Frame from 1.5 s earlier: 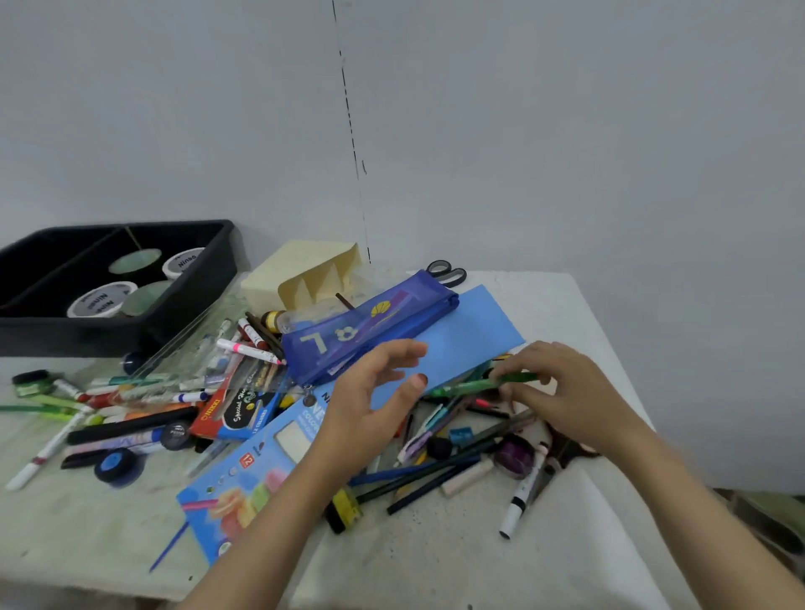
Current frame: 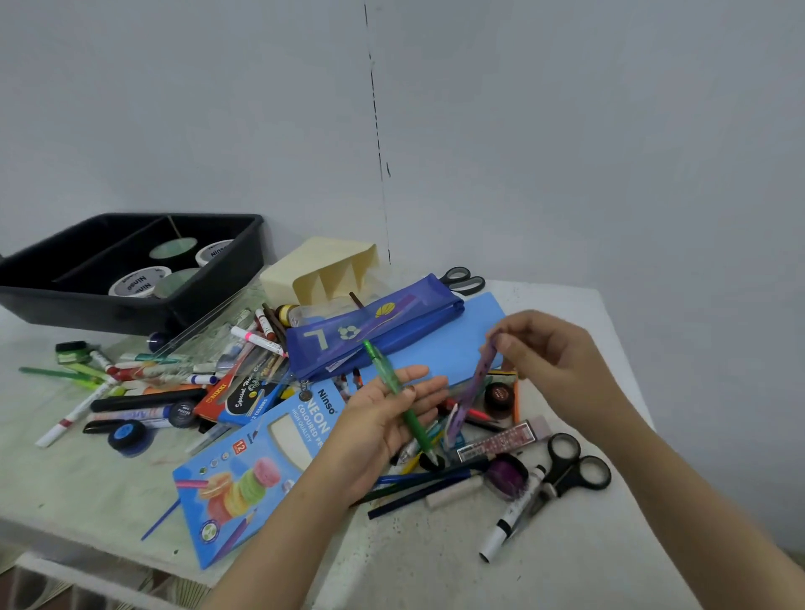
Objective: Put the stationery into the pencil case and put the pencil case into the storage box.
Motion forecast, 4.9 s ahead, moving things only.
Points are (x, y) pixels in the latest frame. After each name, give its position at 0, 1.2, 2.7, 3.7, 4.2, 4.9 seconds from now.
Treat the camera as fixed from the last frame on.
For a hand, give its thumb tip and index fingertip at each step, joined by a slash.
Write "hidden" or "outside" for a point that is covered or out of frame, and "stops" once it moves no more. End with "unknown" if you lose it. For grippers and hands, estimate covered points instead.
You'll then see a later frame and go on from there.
green mechanical pencil: (400, 399) (413, 439) (381, 425) (399, 424) (405, 416) (417, 370)
purple mechanical pencil: (469, 392) (420, 420) (391, 418) (413, 419) (418, 411) (422, 369)
pink pencil lead case: (503, 441) (462, 402) (407, 407) (417, 381) (431, 379) (444, 348)
teal mechanical pencil: hidden hidden (480, 386) (430, 413) (430, 397) (443, 356)
left hand: (414, 391)/(431, 372) (422, 397)/(444, 384) (391, 387)/(407, 380) (410, 370)/(435, 371) (417, 373)/(444, 377) (326, 367)/(353, 365)
right hand: (498, 339)/(491, 344) (464, 407)/(471, 394) (520, 407)/(509, 407) (417, 454)/(401, 448) (408, 450)/(392, 425) (421, 402)/(403, 376)

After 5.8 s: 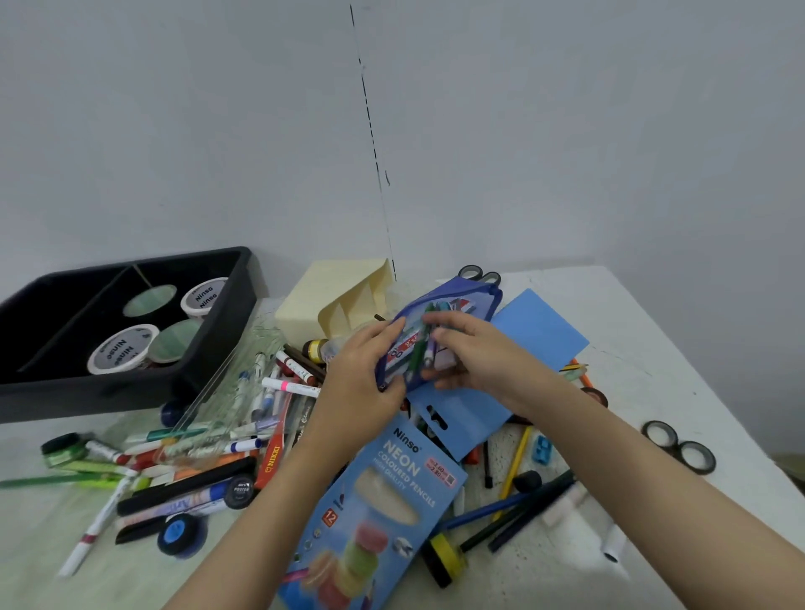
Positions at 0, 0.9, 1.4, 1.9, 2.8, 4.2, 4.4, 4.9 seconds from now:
green mechanical pencil: (419, 350) (402, 352) hidden hidden hidden hidden hidden hidden
teal mechanical pencil: (429, 340) (423, 346) (441, 358) (459, 370) stops
blue mesh pencil case: (434, 327) (438, 331) (435, 331) (425, 342) stops
small blue sharpener: (542, 449) (542, 449) (542, 449) (542, 449) (551, 438) (477, 479) (477, 480) (525, 472)
small black eraser: (527, 482) (527, 482) (527, 482) (527, 482) (527, 482) (533, 486) (531, 485) (535, 449)
left hand: (398, 370)/(403, 313) (422, 387)/(406, 313) (401, 379)/(417, 354) (467, 406)/(476, 395) (523, 433)/(520, 391) (478, 449)/(491, 420) (477, 449)/(490, 420) (541, 435)/(545, 416)
right hand: (430, 328)/(415, 320) (431, 350)/(449, 324) (492, 350)/(480, 349) (581, 424)/(573, 424) (560, 450)/(569, 440) (529, 472)/(523, 459) (524, 480)/(520, 468) (563, 379)/(559, 385)

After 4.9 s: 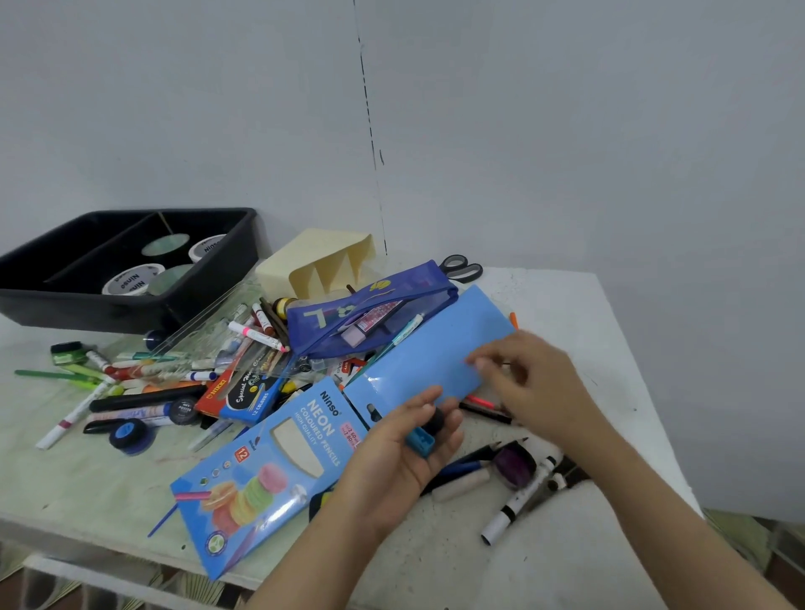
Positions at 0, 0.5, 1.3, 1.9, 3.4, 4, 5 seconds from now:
blue mesh pencil case: (370, 312) (370, 312) (370, 312) (370, 312) (370, 312) (370, 312) (358, 299)
small blue sharpener: (420, 440) (440, 418) (449, 409) (447, 418) (445, 411) (446, 429) hidden
small black eraser: (433, 421) (458, 405) (466, 399) (468, 411) hidden (472, 425) hidden
yellow and black striped pencil: (516, 362) (517, 361) (546, 274) (460, 423) (457, 407) (454, 423) (378, 305)
pale green pencil: hidden hidden hidden hidden (471, 389) (459, 431) (387, 308)
left hand: (437, 407)/(451, 393) (450, 383)/(472, 377) (437, 364)/(484, 372) (469, 393)/(493, 392) (462, 376)/(491, 379) (477, 393)/(506, 403) (301, 303)/(301, 312)
right hand: (474, 361)/(465, 364) (534, 356)/(531, 360) (624, 247)/(623, 241) (539, 328)/(551, 356) (480, 328)/(488, 321) (460, 350)/(453, 337) (436, 283)/(436, 287)

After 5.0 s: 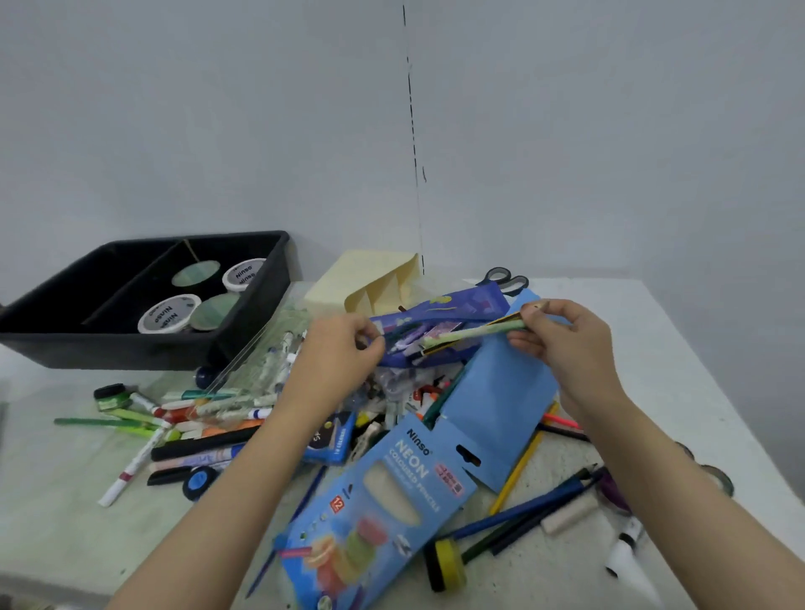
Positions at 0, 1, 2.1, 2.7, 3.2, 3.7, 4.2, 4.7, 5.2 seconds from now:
blue mesh pencil case: (434, 325) (384, 308) (382, 309) (385, 302) (383, 313) (380, 315) (377, 304) (369, 289) (374, 298)
small blue sharpener: hidden hidden hidden (309, 325) (375, 327) (377, 324) (371, 291) stops
pale green pencil: (472, 333) (378, 341) (372, 339) (367, 342) (363, 344) (363, 344) hidden hidden hidden
left hand: (379, 334)/(380, 343) (345, 318)/(349, 326) (343, 328)/(347, 322) (326, 291)/(350, 278) (347, 355)/(357, 334) (322, 368)/(347, 355) (321, 330)/(332, 315) (331, 324)/(328, 273) (343, 335)/(344, 317)
right hand: (523, 306)/(526, 310) (404, 318)/(399, 311) (395, 329)/(404, 330) (324, 334)/(328, 318) (396, 330)/(401, 330) (390, 330)/(402, 329) (389, 307)/(388, 312) (322, 309)/(332, 315) (341, 325)/(346, 331)

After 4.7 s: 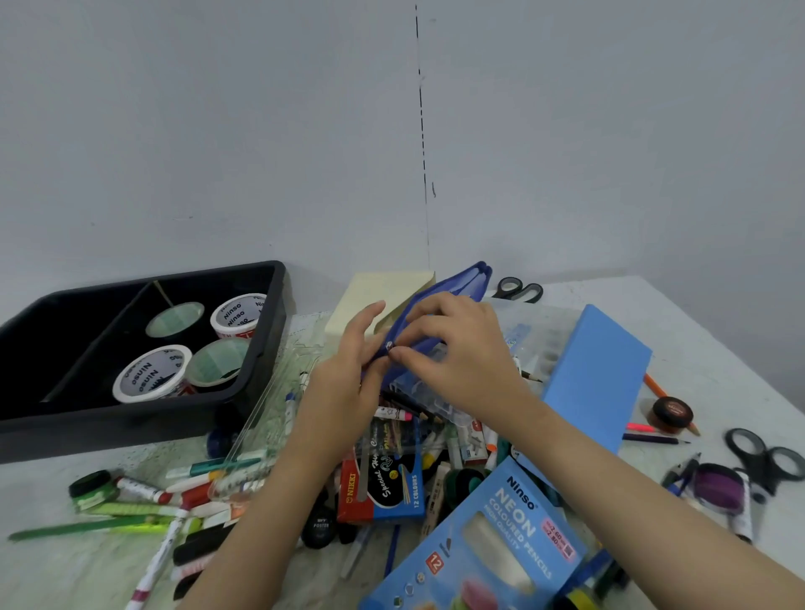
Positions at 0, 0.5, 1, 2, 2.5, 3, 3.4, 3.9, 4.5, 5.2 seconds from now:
blue mesh pencil case: (434, 314) (437, 324) (434, 328) (366, 329) (359, 375) (210, 430) (47, 392) (39, 340) (80, 362) (107, 372)
left hand: (390, 359)/(389, 302) (403, 370)/(406, 349) (396, 360)/(401, 345) (299, 284)/(300, 273) (229, 323)/(239, 310) (103, 369)/(110, 360) outside outside outside outside
right hand: (387, 344)/(394, 348) (406, 358)/(412, 364) (474, 308)/(475, 315) (462, 329)/(458, 283) (432, 390)/(400, 315) (256, 411)/(204, 396) (72, 380)/(32, 368) (29, 327)/(46, 328) (50, 347)/(78, 348) (85, 346)/(108, 331)

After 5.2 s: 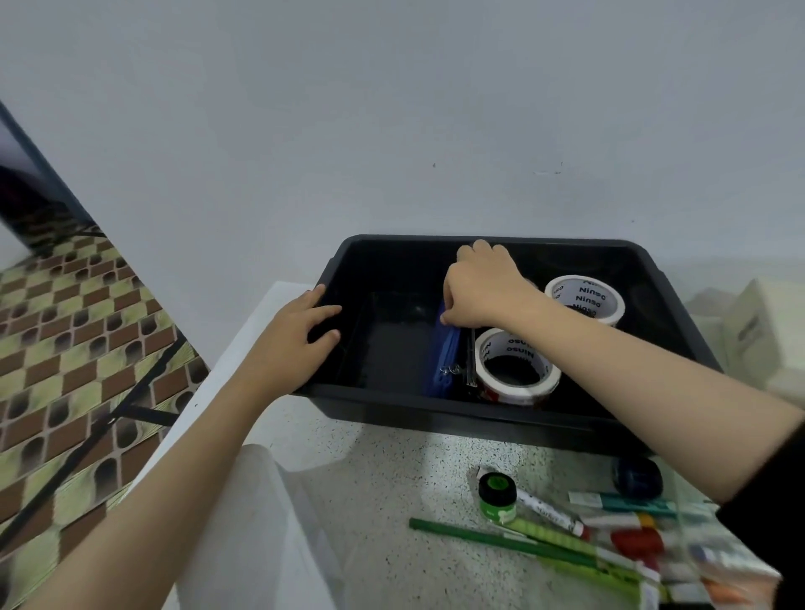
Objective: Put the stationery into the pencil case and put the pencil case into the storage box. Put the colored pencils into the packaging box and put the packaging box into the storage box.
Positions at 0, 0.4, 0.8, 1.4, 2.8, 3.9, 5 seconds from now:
left hand: (336, 326)/(340, 298) (365, 306)/(382, 283) (710, 438)/(745, 422) outside outside unknown
right hand: (434, 310)/(448, 295) (505, 330)/(485, 310) outside outside unknown

